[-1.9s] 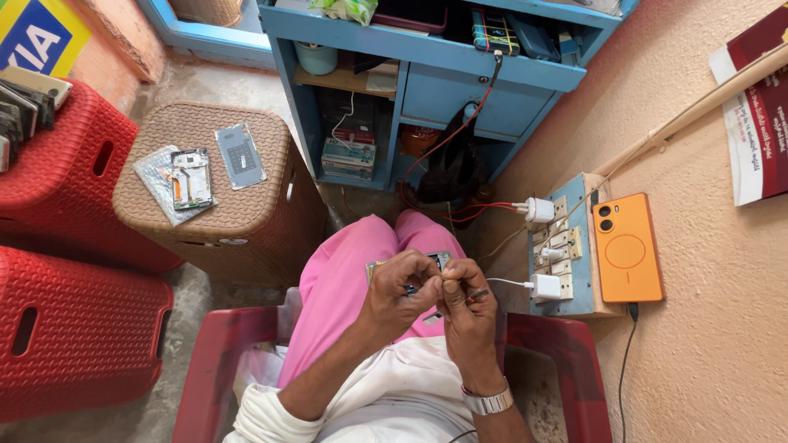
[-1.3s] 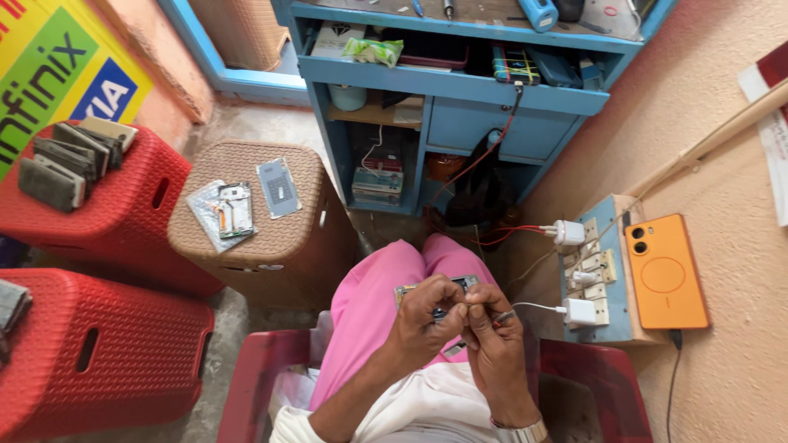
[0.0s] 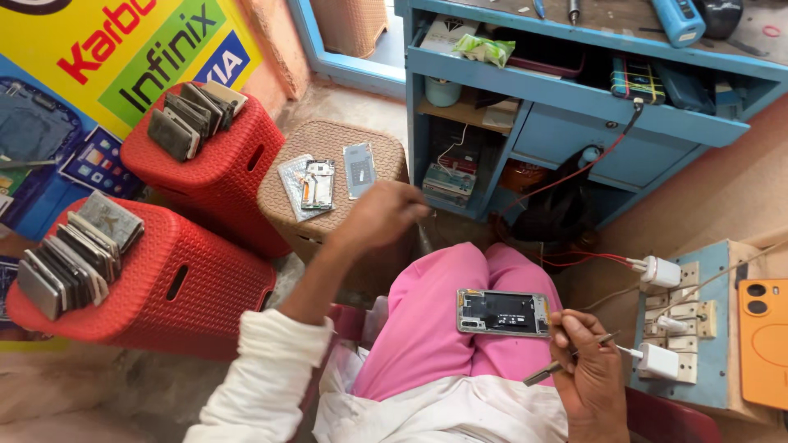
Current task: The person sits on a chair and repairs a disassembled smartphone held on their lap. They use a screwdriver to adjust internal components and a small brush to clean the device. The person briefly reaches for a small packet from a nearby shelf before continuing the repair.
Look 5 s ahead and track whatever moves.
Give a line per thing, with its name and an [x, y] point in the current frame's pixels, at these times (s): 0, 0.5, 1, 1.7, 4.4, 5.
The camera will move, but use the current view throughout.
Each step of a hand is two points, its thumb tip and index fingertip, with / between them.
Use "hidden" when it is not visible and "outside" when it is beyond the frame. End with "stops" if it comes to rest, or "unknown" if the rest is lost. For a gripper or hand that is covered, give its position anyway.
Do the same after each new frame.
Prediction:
metal tweezers: [570, 358] [565, 349] [564, 345] [553, 336] [638, 3] hidden
small red and black glue bottle: hidden hidden hidden hidden outside [548, 281]
left hand: [423, 210]/[422, 205] [372, 204]/[359, 205] [368, 202]/[355, 207] [365, 198]/[365, 197] unknown
right hand: [572, 324]/[569, 318] [539, 318]/[537, 309] [533, 316]/[532, 308] [524, 313]/[521, 313] outside [567, 269]/[552, 284]

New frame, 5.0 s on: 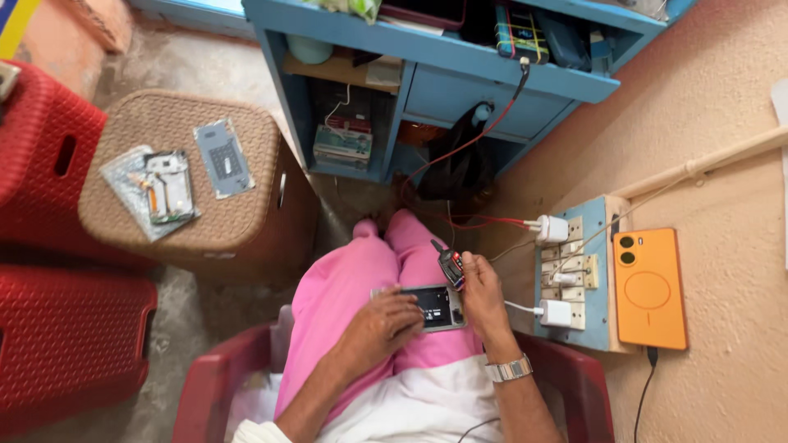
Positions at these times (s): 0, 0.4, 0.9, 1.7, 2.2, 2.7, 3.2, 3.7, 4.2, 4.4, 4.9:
disassembled smartphone body: [425, 308] [410, 309] [415, 317] stops
small red and black glue bottle: [451, 266] [457, 284] [443, 287] [465, 309] [427, 368] [435, 332] [430, 332] [428, 333] [424, 338] [423, 338] [470, 321]
left hand: [417, 330]/[419, 319] [375, 318]/[375, 307] [376, 327]/[374, 318] [379, 325]/[381, 307] [395, 380]/[401, 361] [363, 358]/[371, 340] [376, 347]/[377, 330] [374, 346]/[376, 332] [373, 346]/[376, 332] [373, 346]/[375, 332] [348, 344]/[350, 329]
right hand: [467, 251]/[454, 267] [475, 276]/[461, 284] [458, 278]/[448, 282] [468, 313]/[465, 307] [422, 373]/[414, 365] [423, 340]/[421, 328] [417, 335]/[417, 327] [415, 335]/[418, 329] [410, 339]/[413, 327] [413, 338]/[415, 328] [475, 323]/[466, 319]

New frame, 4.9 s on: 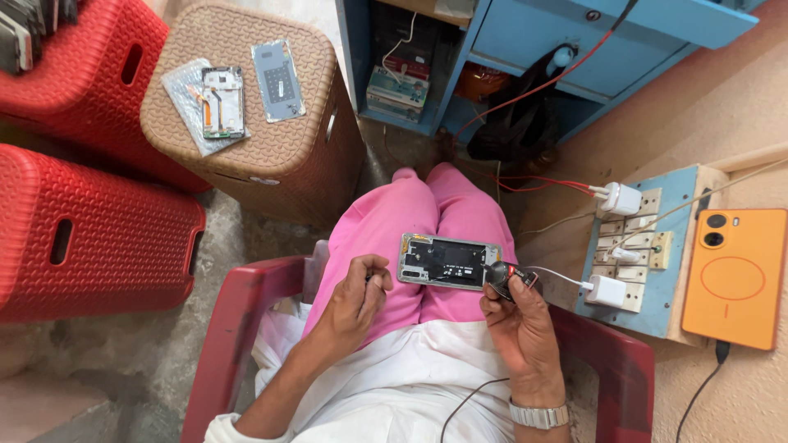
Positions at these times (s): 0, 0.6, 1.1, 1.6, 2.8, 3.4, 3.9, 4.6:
small red and black glue bottle: [510, 278] [484, 289] [477, 292] [453, 289] [470, 264] outside hidden hidden
left hand: [379, 280]/[383, 267] [398, 291]/[408, 271] [395, 283]/[407, 275] [387, 273]/[397, 265] [416, 278]/[416, 256] [402, 249]/[401, 233] [415, 246]/[416, 227] [427, 259]/[422, 254]
right hand: [516, 281]/[507, 276] [487, 297]/[478, 288] [481, 297]/[469, 286] [458, 296]/[445, 284] [480, 259]/[464, 250] outside outside [478, 206]/[481, 189]

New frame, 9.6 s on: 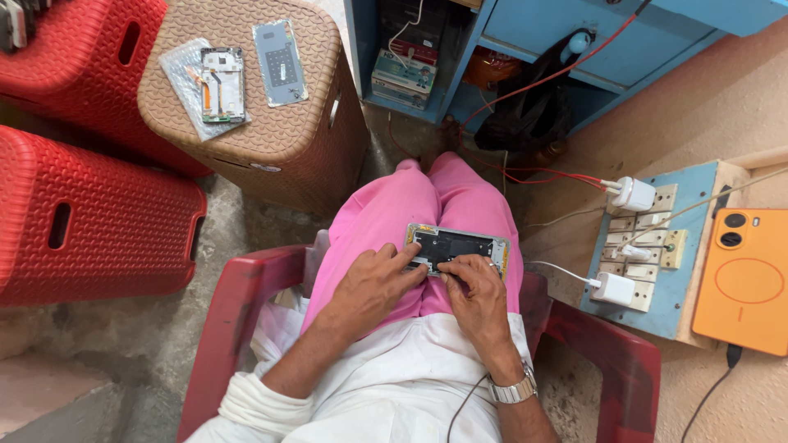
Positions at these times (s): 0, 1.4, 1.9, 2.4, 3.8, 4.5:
green and white packet: hidden outside outside [428, 119] [421, 219] [406, 216]
left hand: [406, 284]/[423, 267] [406, 285]/[423, 223] [403, 245]/[414, 204] [416, 167]/[398, 104] [424, 242]/[423, 210] [423, 235]/[420, 216]
right hand: [444, 276]/[443, 266] [485, 188]/[487, 180] outside [477, 116]/[469, 110] [454, 226]/[441, 212] [445, 231]/[435, 220]

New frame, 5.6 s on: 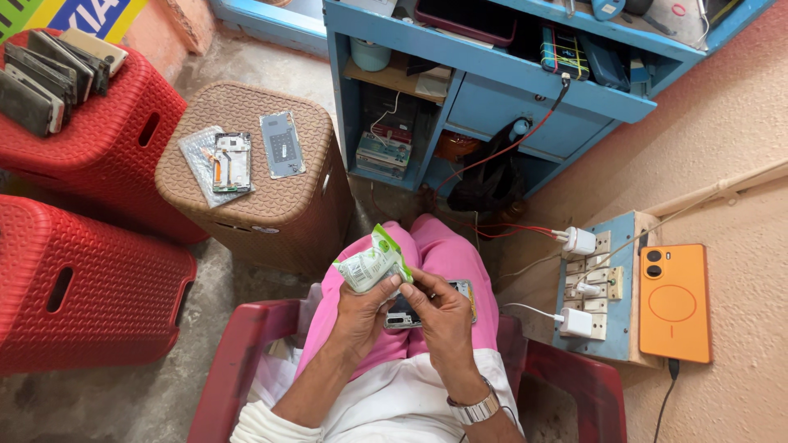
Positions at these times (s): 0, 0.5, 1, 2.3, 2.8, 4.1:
green and white packet: [373, 262] [375, 262] [369, 258] [524, 18] [497, 20] [505, 27]
left hand: [395, 280]/[391, 265] [396, 276]/[395, 265] [390, 271]/[387, 257] [411, 285]/[405, 259] [411, 294]/[404, 264] [413, 284]/[417, 289]
right hand: [407, 290]/[408, 269] [409, 286]/[407, 266] [438, 276]/[435, 261] [536, 48]/[539, 25] [515, 42]/[512, 14] [558, 5]/outside

